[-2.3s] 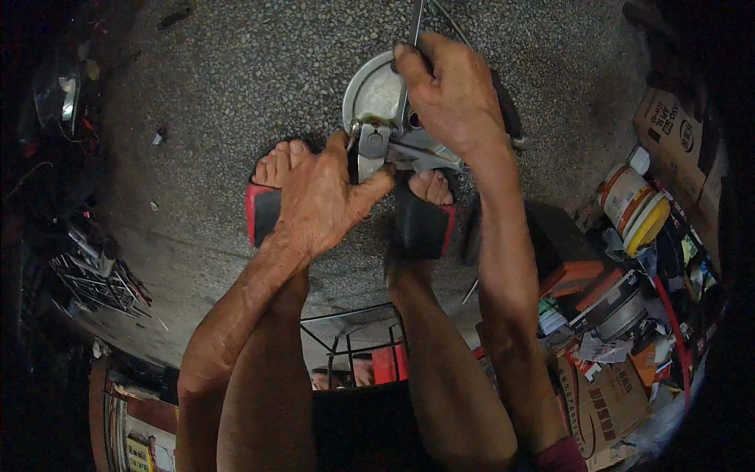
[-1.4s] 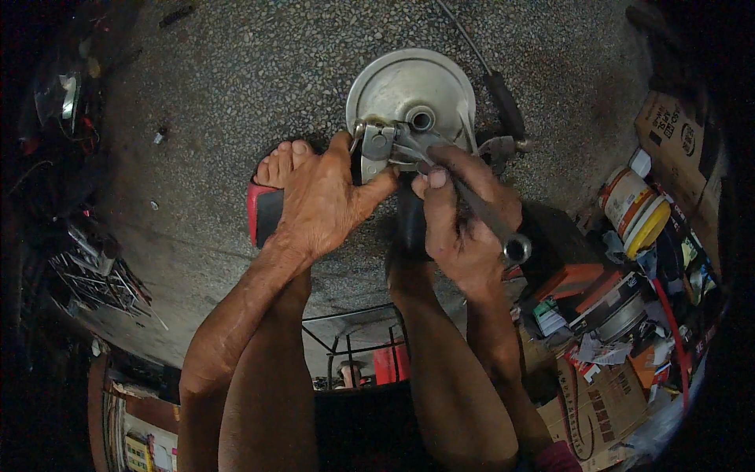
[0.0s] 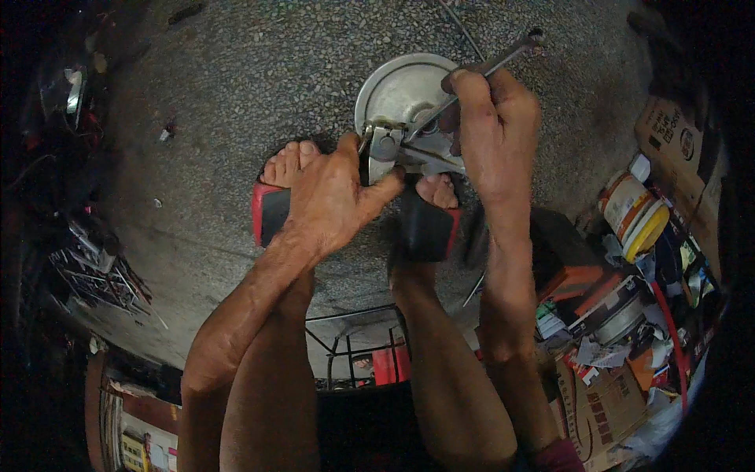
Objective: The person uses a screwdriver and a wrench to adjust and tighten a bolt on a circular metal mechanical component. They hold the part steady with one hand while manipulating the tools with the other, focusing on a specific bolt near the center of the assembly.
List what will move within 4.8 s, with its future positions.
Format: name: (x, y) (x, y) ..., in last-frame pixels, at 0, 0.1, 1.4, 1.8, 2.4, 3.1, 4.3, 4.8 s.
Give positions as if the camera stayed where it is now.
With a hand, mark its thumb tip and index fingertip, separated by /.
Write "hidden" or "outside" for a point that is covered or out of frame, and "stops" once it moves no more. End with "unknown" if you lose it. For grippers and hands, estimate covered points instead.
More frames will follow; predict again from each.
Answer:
long combination wrench: (468, 85) (467, 84) (471, 160) (458, 73) (447, 73) (450, 69) (444, 71) (449, 75)
small metal wrench: (362, 144) (361, 143) (359, 141) (355, 142) (351, 142) (336, 160) (359, 137) (354, 148)
left hand: (395, 180)/(354, 151) (394, 175)/(349, 157) (391, 176)/(351, 153) (387, 174)/(354, 150) (341, 158)/(331, 155) (337, 186)/(323, 164) (345, 169)/(335, 160) (345, 172)/(343, 148)
right hand: (457, 75)/(453, 87) (456, 73)/(454, 85) (436, 152)/(437, 138) (443, 72)/(449, 98) (435, 69)/(437, 82) (436, 68)/(438, 79) (430, 65)/(436, 79) (435, 70)/(443, 83)

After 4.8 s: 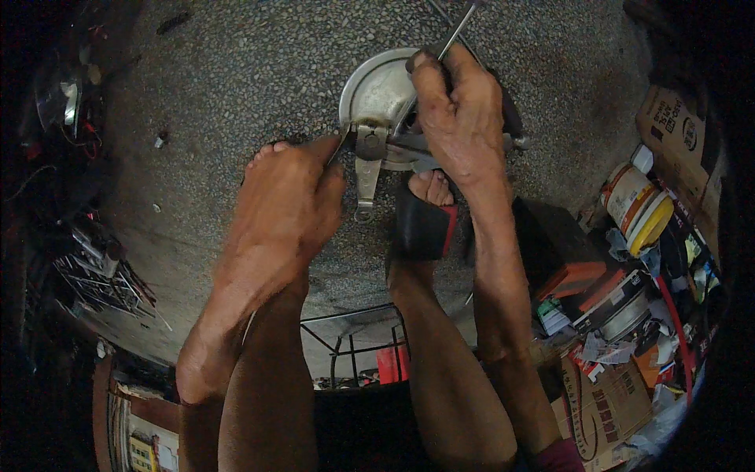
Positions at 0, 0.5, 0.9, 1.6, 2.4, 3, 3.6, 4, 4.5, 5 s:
long combination wrench: (433, 66) (427, 59) (429, 60) (426, 58) (425, 58) (425, 58) (421, 57) stops
small metal wrench: (337, 150) (330, 155) (338, 147) (331, 157) (337, 148) (341, 156) (341, 151) (333, 167) (334, 155) (322, 167)
left hand: (329, 175)/(326, 150) (329, 181)/(331, 151) (330, 185)/(326, 156) (326, 189)/(331, 144) (324, 195)/(325, 144) (337, 173)/(332, 142) (328, 170)/(317, 161) (321, 189)/(309, 169) (322, 181)/(311, 165) (320, 199)/(305, 178)
right hand: (417, 62)/(427, 76) (409, 58)/(418, 73) (410, 59)/(420, 74) (410, 57)/(416, 70) (408, 56)/(415, 71) (408, 54)/(416, 73) (402, 51)/(412, 68) (400, 50)/(407, 66) (403, 50)/(414, 68) (401, 51)/(414, 71)

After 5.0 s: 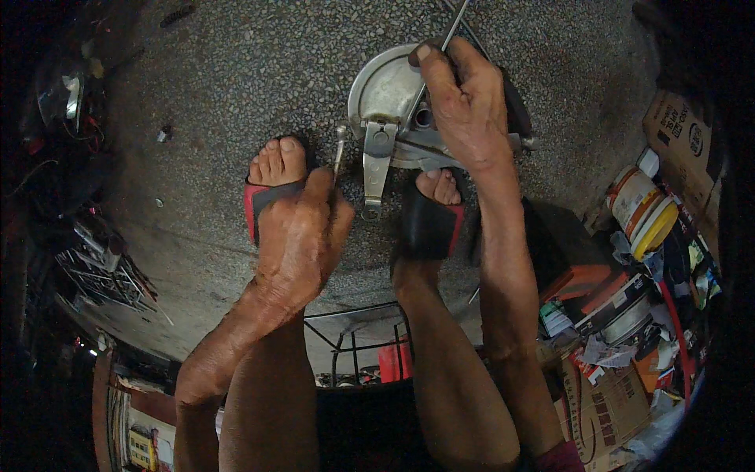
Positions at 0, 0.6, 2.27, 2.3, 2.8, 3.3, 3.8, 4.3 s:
left hand: (334, 194)/(320, 173) (344, 188)/(328, 168) (330, 206)/(331, 202) (331, 205)/(332, 202) (341, 204)/(342, 202) (339, 205)/(337, 197) (329, 170)/(323, 154) (337, 182)/(325, 169)

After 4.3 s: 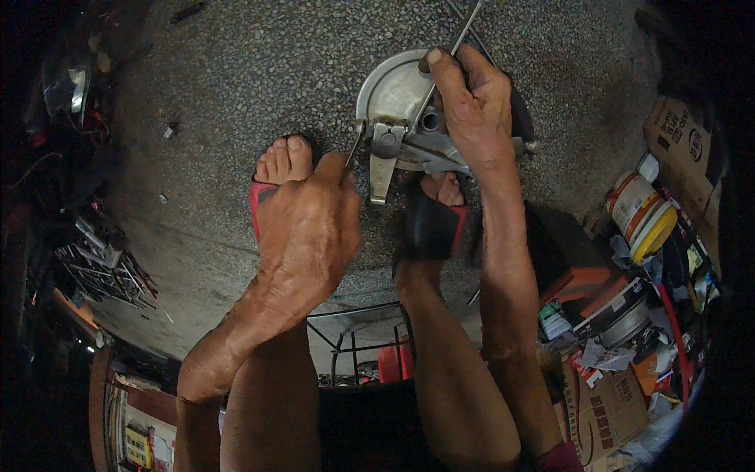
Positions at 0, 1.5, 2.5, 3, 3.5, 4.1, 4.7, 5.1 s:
long combination wrench: (447, 63) (439, 60) (417, 56) (421, 57) (420, 58) (422, 67) (460, 187) (458, 194)
small metal wrench: (352, 157) (362, 143) (351, 162) (360, 157) (362, 146) (371, 137) stops
left hand: (342, 181)/(330, 168) (349, 172)/(338, 159) (335, 179)/(320, 160) (346, 193)/(337, 152) (365, 167)/(351, 160) (371, 148)/(360, 169) stops
right hand: (431, 52)/(424, 69) (421, 54)/(424, 75) (398, 49)/(413, 71) (401, 48)/(409, 67) (410, 26)/(426, 48) (406, 27)/(431, 46) (487, 207)/(479, 188) (469, 217)/(467, 189)

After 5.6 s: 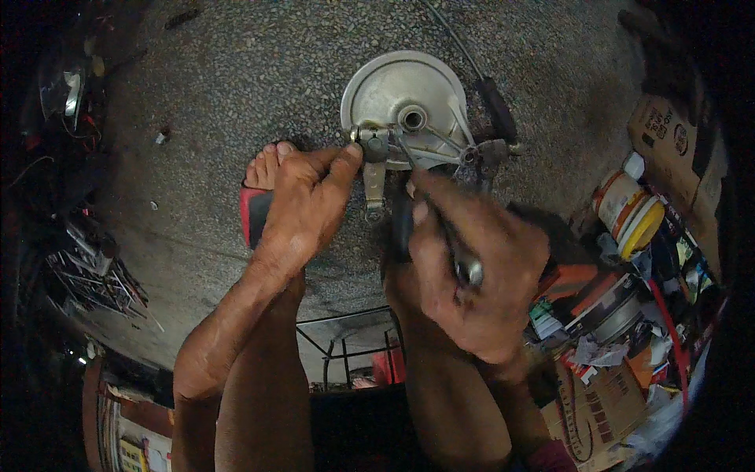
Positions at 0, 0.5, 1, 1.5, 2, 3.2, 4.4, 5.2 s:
long combination wrench: (431, 195) (445, 168) (422, 144) (437, 149) (437, 156) (436, 164) (441, 200) (455, 205)
small metal wrench: (353, 139) (355, 137) (353, 194) (371, 135) (360, 136) hidden (358, 137) (360, 137)
left hand: (360, 156)/(349, 161) (332, 152)/(315, 156) (376, 183)/(328, 158) (393, 175)/(355, 148) (375, 168)/(347, 144) (356, 157)/(340, 136) (358, 173)/(333, 142) (358, 173)/(332, 142)
right hand: (434, 210)/(422, 183) (430, 178)/(434, 164) (443, 148)/(446, 144) (448, 132)/(452, 132) (453, 137)/(456, 135) (443, 154)/(454, 147) (462, 237)/(459, 202) (473, 249)/(470, 208)

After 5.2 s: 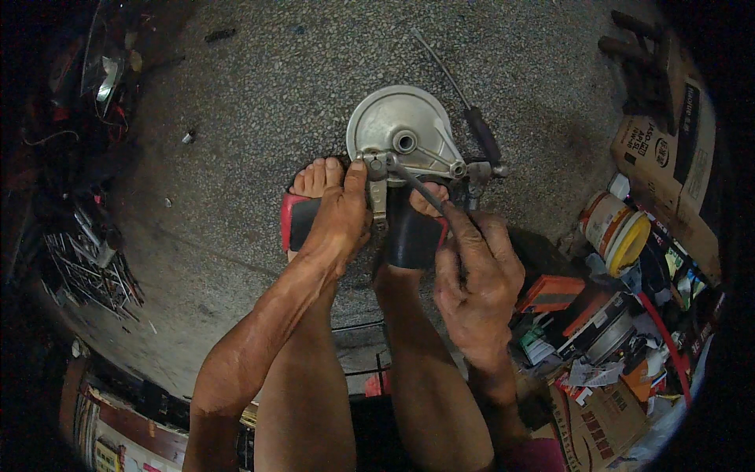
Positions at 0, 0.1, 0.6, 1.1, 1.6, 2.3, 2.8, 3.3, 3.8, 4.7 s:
long combination wrench: (435, 203) (434, 201) (408, 177) (393, 209) (410, 211) (433, 193) (421, 137) (421, 128) (377, 117) (388, 216)
right hand: (452, 242)/(447, 204) (451, 241)/(447, 200) (419, 218)/(415, 180) (378, 261)/(378, 239) (411, 264)/(408, 238) (454, 214)/(437, 188) (431, 121)/(428, 133) (431, 102)/(430, 113) (344, 74)/(358, 78) (386, 260)/(383, 227)

